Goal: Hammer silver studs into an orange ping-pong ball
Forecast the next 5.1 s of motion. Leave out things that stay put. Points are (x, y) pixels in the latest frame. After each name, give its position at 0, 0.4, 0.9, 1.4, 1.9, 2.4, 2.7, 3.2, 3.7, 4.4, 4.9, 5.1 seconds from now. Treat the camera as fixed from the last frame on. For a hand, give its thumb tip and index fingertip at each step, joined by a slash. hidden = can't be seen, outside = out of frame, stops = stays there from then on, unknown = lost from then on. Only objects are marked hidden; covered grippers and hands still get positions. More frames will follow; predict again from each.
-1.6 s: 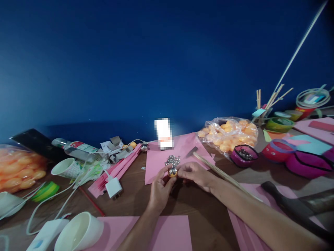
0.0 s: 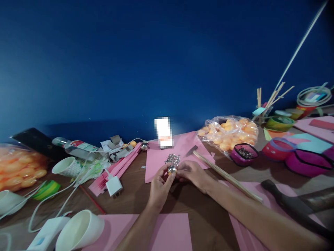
right hand: (177, 172)/(179, 170) (183, 162)/(181, 162) (187, 164)/(183, 167) (188, 163)/(184, 165) (187, 163)/(186, 167) (186, 163)/(184, 165) (183, 163)/(182, 163) (182, 164)/(179, 165) (177, 170)/(177, 171) stops

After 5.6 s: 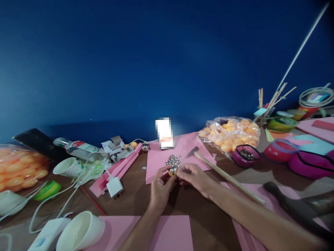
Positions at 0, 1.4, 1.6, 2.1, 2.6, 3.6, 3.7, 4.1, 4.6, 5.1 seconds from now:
right hand: (177, 173)/(180, 175) (178, 174)/(179, 175) (178, 174)/(179, 176) (177, 174)/(179, 175) (178, 174)/(181, 175) (177, 173)/(175, 169) (177, 173)/(175, 169) (178, 173)/(175, 169) (177, 172)/(176, 168) (176, 168)/(175, 163)

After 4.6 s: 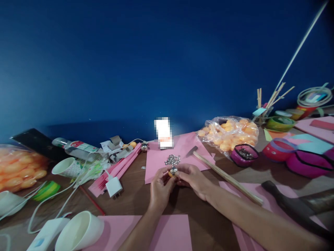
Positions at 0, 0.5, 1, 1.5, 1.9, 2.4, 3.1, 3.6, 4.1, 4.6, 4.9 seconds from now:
small hammer with light wooden handle: (222, 174) (222, 174) (222, 174) (216, 168) (195, 178) (194, 184) (195, 181) (194, 184) (194, 182) (195, 179) (194, 182)
left hand: (175, 176)/(171, 167) (170, 172)/(169, 165) (170, 173)/(168, 166) (173, 174)/(167, 163) stops
right hand: (176, 171)/(175, 168) (175, 168)/(174, 162) (199, 155)/(193, 148) (219, 167)/(206, 158) (203, 185)/(192, 172) (203, 189)/(189, 177) (203, 188)/(190, 174) (204, 191)/(190, 178) (204, 188)/(192, 178) (204, 186)/(192, 175) (204, 189)/(191, 176)

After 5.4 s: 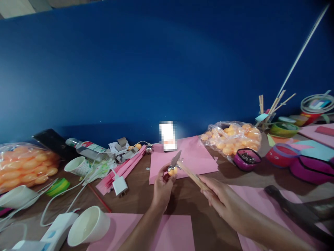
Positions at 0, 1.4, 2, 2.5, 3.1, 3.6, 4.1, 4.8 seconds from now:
small hammer with light wooden handle: (198, 181) (199, 178) (198, 181) (198, 181) (199, 177) (197, 182) (198, 179) (198, 169)
right hand: (206, 188)/(196, 178) (209, 187)/(197, 175) (208, 188)/(195, 177) (207, 188)/(194, 176) (208, 186)/(198, 178) (205, 189)/(195, 183) (206, 188)/(196, 179) (208, 177)/(199, 166)

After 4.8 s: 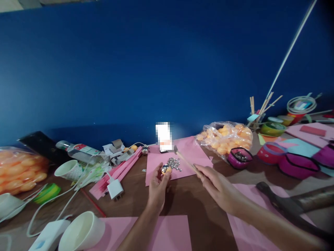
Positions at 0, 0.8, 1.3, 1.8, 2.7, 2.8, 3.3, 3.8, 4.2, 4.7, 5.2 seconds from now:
orange ping-pong ball with silver studs: (166, 170) (168, 170) (168, 170) (162, 169) (167, 170) (167, 170) (169, 172) (170, 173) stops
small hammer with light wooden handle: (195, 169) (221, 174) (225, 173) (233, 179) stops
left hand: (168, 172)/(162, 163) (170, 172)/(165, 163) (169, 172)/(166, 164) (160, 170)/(164, 167) (165, 171)/(164, 163) (166, 171)/(164, 163) (169, 173)/(167, 166) (171, 173)/(169, 168) (169, 172)/(167, 169) (168, 172)/(169, 167) (170, 174)/(170, 170)
right hand: (204, 176)/(195, 166) (234, 181)/(219, 168) (236, 181)/(223, 170) unknown

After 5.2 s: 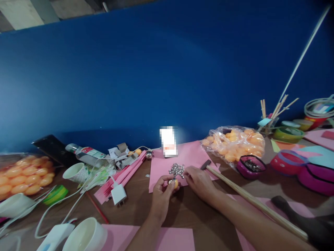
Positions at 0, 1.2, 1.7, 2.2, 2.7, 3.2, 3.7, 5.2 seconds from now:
left hand: (174, 182)/(173, 178) (174, 181)/(170, 169) (173, 180)/(170, 170) (173, 180)/(172, 173) stops

